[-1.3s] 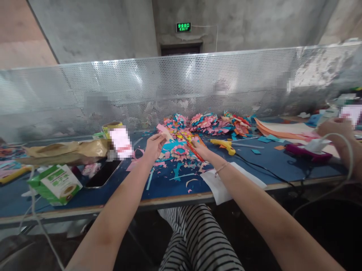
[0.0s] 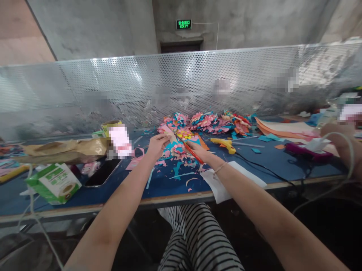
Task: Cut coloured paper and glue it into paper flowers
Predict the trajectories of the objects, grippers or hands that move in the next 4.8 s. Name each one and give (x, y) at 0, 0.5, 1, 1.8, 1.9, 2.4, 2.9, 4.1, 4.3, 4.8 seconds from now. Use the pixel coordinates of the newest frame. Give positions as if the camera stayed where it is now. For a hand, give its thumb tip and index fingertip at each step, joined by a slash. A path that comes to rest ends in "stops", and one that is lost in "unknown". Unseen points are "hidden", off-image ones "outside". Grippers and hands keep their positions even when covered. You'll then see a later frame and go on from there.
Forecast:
red and yellow handled scissors: (185, 145) (185, 144) (185, 146) (187, 147) (187, 147) (185, 146) (185, 146) (185, 147) (186, 146) (186, 156)
small pink paper piece: (169, 135) (169, 135) (169, 136) (171, 138) (171, 138) (171, 139) (173, 141) (174, 142) (174, 143) (174, 146)
left hand: (171, 136)/(168, 135) (171, 136)/(168, 136) (169, 135)/(166, 135) (171, 137)/(169, 137) (172, 137)/(169, 137) (171, 137)/(169, 137) (175, 139)/(171, 139) (176, 141)/(173, 141) (176, 142)/(173, 141) (176, 145)/(173, 146)
right hand: (180, 148)/(185, 150) (180, 148)/(186, 151) (180, 149)/(188, 152) (179, 150)/(186, 153) (179, 149)/(186, 153) (179, 149)/(188, 154) (180, 148)/(187, 154) (179, 149)/(185, 154) (180, 148)/(187, 154) (186, 157)/(189, 153)

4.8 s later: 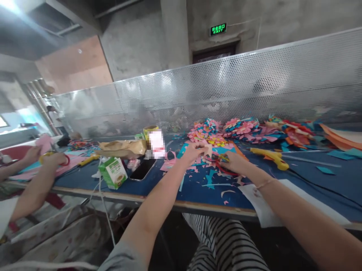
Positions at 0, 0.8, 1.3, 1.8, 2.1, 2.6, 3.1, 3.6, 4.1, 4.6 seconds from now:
red and yellow handled scissors: (219, 162) (225, 162) (225, 162) (225, 162) (225, 162) (225, 162) (222, 158) (220, 150) stops
small pink paper piece: (208, 150) (213, 153) (214, 155) (214, 150) (213, 153) (213, 152) (204, 147) (201, 144) stops
left hand: (210, 149)/(206, 150) (218, 155)/(209, 147) (216, 155)/(212, 153) (212, 149)/(208, 148) (215, 153)/(211, 153) (215, 152)/(210, 152) (208, 147)/(205, 146) (206, 144)/(201, 145) stops
right hand: (219, 163)/(222, 159) (214, 151)/(215, 145) (215, 149)/(214, 147) (219, 149)/(216, 146) (216, 149)/(213, 146) (219, 149)/(218, 148) (220, 160)/(225, 159) (216, 154)/(223, 151) (215, 155)/(221, 152) (217, 153)/(223, 155)

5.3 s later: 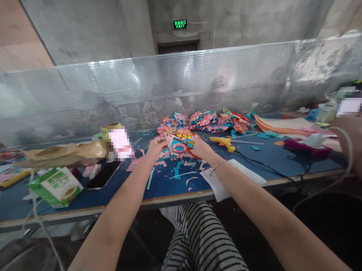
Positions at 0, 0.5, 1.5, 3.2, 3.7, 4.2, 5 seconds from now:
red and yellow handled scissors: (186, 144) (186, 148) (192, 152) stops
small pink paper piece: (170, 141) (171, 143) (179, 149) (170, 144) (171, 143) (172, 142) (172, 145)
yellow hot glue gun: (223, 142) (223, 142) (223, 142) hidden (203, 126) (191, 132) (189, 134)
left hand: (171, 141)/(167, 140) (173, 142)/(168, 143) (183, 151)/(178, 150) (171, 145)/(169, 142) stops
right hand: (185, 148)/(193, 144) (185, 146)/(188, 143) (180, 146)/(183, 151) unknown

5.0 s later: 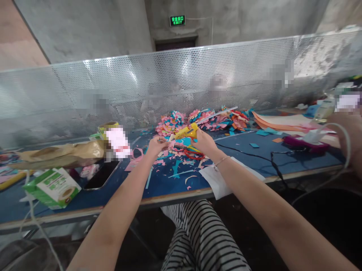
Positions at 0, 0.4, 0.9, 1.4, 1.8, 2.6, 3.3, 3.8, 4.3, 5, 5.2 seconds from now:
small pink paper piece: (171, 144) (171, 143) (170, 138) (172, 139) (173, 139) (179, 140) (181, 142) (182, 142) (182, 143) (181, 144) (179, 142)
yellow hot glue gun: (188, 132) (188, 132) (188, 132) (191, 128) (206, 141) (212, 142) stops
left hand: (172, 142)/(166, 141) (174, 143)/(166, 141) (171, 141)/(166, 139) (173, 142)/(168, 141) (173, 142)/(169, 141) (177, 143)/(174, 142) (181, 144)/(177, 144) stops
right hand: (192, 139)/(194, 134) (194, 138)/(195, 134) (194, 139)/(194, 134) (195, 136)/(197, 131) (202, 140)/(206, 136) (184, 137)/(186, 141) (184, 138)/(186, 140) (183, 139)/(185, 136) (182, 140)/(184, 141) (181, 140)/(182, 141) (183, 139)/(182, 138)

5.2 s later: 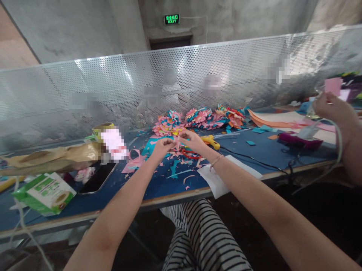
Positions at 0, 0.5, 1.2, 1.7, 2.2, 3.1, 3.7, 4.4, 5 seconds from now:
red and yellow handled scissors: (187, 152) (185, 150) (182, 143) (181, 142) (180, 141) (180, 142) (180, 142) (180, 141) (183, 142)
small pink paper piece: (176, 142) (168, 140) (163, 141) stops
left hand: (178, 143)/(174, 144) (170, 140)/(166, 140) (163, 141)/(162, 140) (164, 142)/(163, 141) (164, 141)/(162, 143) (166, 140)/(162, 140) stops
right hand: (180, 139)/(180, 138) (186, 152)/(189, 150) (181, 148)/(186, 140) (181, 150)/(185, 142) (182, 149)/(185, 142) (183, 146)/(184, 140) (182, 146)/(185, 141) (183, 145)/(185, 140) (185, 147)/(190, 141)

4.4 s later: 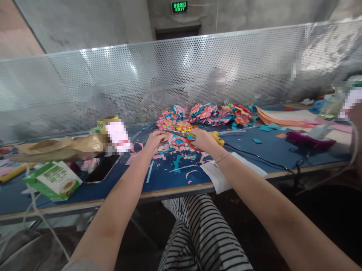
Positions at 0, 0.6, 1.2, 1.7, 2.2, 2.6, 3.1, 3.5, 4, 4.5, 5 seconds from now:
red and yellow handled scissors: (184, 136) (187, 137) (192, 145) (192, 145) (192, 145) (192, 145) (192, 145) (191, 146) (190, 141) (185, 146) (185, 146)
small pink paper piece: (170, 137) (168, 136) (168, 137) (168, 139) (172, 140) (173, 141) (170, 140) (169, 141) (167, 141) (176, 136) (184, 133)
yellow hot glue gun: (214, 137) (214, 137) (205, 131) (198, 126) (190, 127) (189, 127) (212, 127) (218, 136) stops
left hand: (170, 135)/(167, 135) (169, 134)/(165, 133) (169, 137)/(167, 134) (170, 139)/(168, 136) (172, 140)/(169, 137) (173, 141)/(171, 137) (169, 141)/(168, 138) (168, 141)/(166, 140) (168, 140)/(166, 138) (177, 138)/(171, 134) (175, 138)/(170, 136)

